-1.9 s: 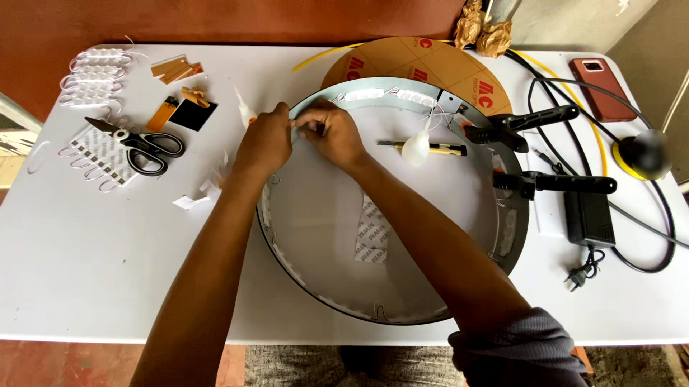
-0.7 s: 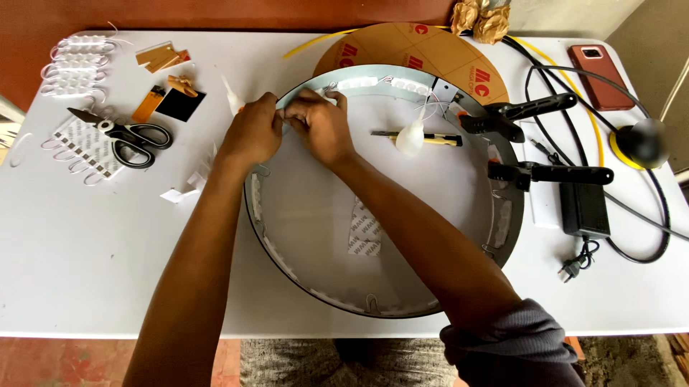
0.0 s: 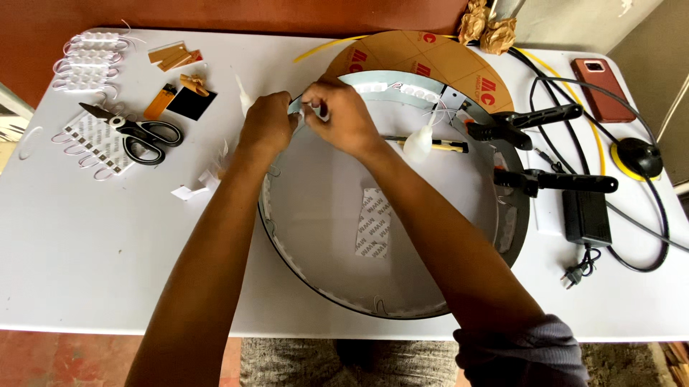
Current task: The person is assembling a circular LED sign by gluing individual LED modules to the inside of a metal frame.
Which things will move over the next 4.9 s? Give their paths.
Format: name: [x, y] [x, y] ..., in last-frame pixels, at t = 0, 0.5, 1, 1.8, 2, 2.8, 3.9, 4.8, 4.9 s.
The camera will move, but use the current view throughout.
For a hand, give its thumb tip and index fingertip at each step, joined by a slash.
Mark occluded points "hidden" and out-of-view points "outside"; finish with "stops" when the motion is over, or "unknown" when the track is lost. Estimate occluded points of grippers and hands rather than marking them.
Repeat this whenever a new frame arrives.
white glue bottle with long nozzle: [418, 145] [418, 145] [418, 145] [418, 145] [418, 145] [418, 145] [372, 114] [356, 125] [355, 124]
right hand: [310, 116]/[304, 109] [298, 114]/[298, 110] [300, 118]/[299, 110] [291, 117]/[301, 98] [297, 117]/[300, 98] [399, 188]/[426, 185] [367, 119]/[360, 100] [354, 130]/[343, 114] [352, 129]/[343, 111]

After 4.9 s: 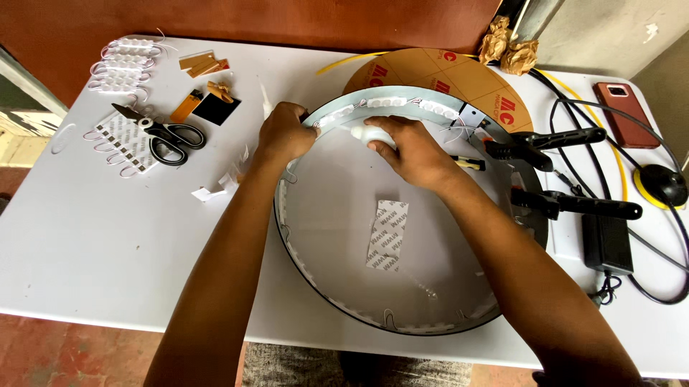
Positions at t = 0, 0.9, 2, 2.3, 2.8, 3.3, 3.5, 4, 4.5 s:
white glue bottle with long nozzle: [375, 137] [373, 133] [398, 125] [397, 126] [401, 130] [398, 136] [403, 135] [423, 125] [434, 131]
left hand: [315, 129]/[309, 122] [314, 126]/[311, 125] [314, 129]/[310, 122] [309, 136]/[306, 128] [327, 114]/[308, 118] [325, 181]/[287, 133] [322, 189]/[294, 127] [318, 146]/[330, 96] [312, 135]/[328, 100]
right hand: [371, 141]/[364, 124] [371, 137]/[362, 120] [391, 132]/[390, 107] [391, 134]/[388, 109] [396, 140]/[393, 113] [392, 144]/[395, 125] [395, 144]/[400, 124] [413, 138]/[431, 115] [399, 130]/[450, 82]

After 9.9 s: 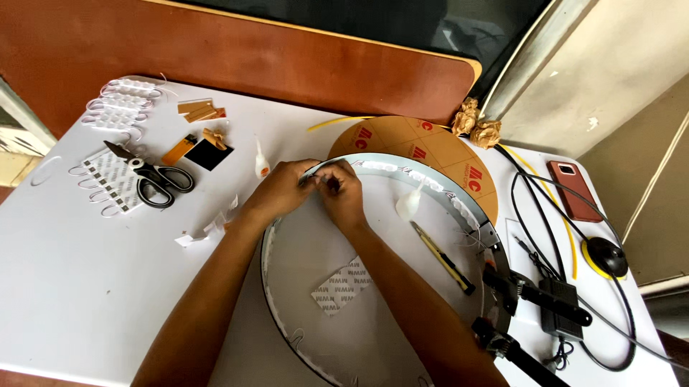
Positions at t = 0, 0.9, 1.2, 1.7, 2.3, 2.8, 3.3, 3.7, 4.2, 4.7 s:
left hand: [314, 181]/[328, 170] [311, 180]/[327, 171] [310, 184]/[324, 174] [309, 178]/[327, 168] [312, 178]/[319, 176] [314, 180]/[320, 176] [312, 178]/[316, 182] [312, 177]/[317, 181] [308, 177]/[316, 184] [314, 181]/[308, 189]
right hand: [316, 179]/[318, 178] [315, 183]/[320, 180] [316, 181]/[317, 177] [313, 183]/[311, 181] [315, 185]/[318, 181] [319, 180]/[331, 170] [313, 181]/[318, 178] [314, 184]/[316, 180] [318, 186]/[313, 184] [324, 188]/[321, 180]

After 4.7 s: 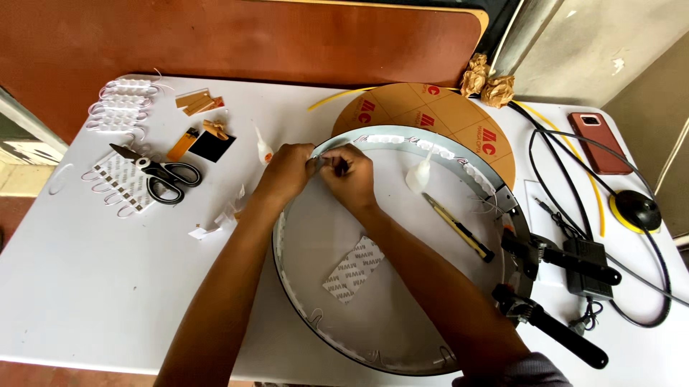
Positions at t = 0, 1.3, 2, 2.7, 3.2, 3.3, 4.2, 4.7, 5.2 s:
white glue bottle with long nozzle: [418, 176] [418, 176] [397, 174] [375, 172] [374, 175] [373, 174] [370, 171] [374, 171] [383, 164]
right hand: [327, 165]/[323, 157] [318, 155]/[312, 145] [403, 167]/[450, 161] [366, 187]/[381, 170] [373, 179]/[369, 171] [373, 181]/[367, 173] [365, 177]/[361, 166] [370, 178]/[366, 168] [373, 172]/[379, 149]

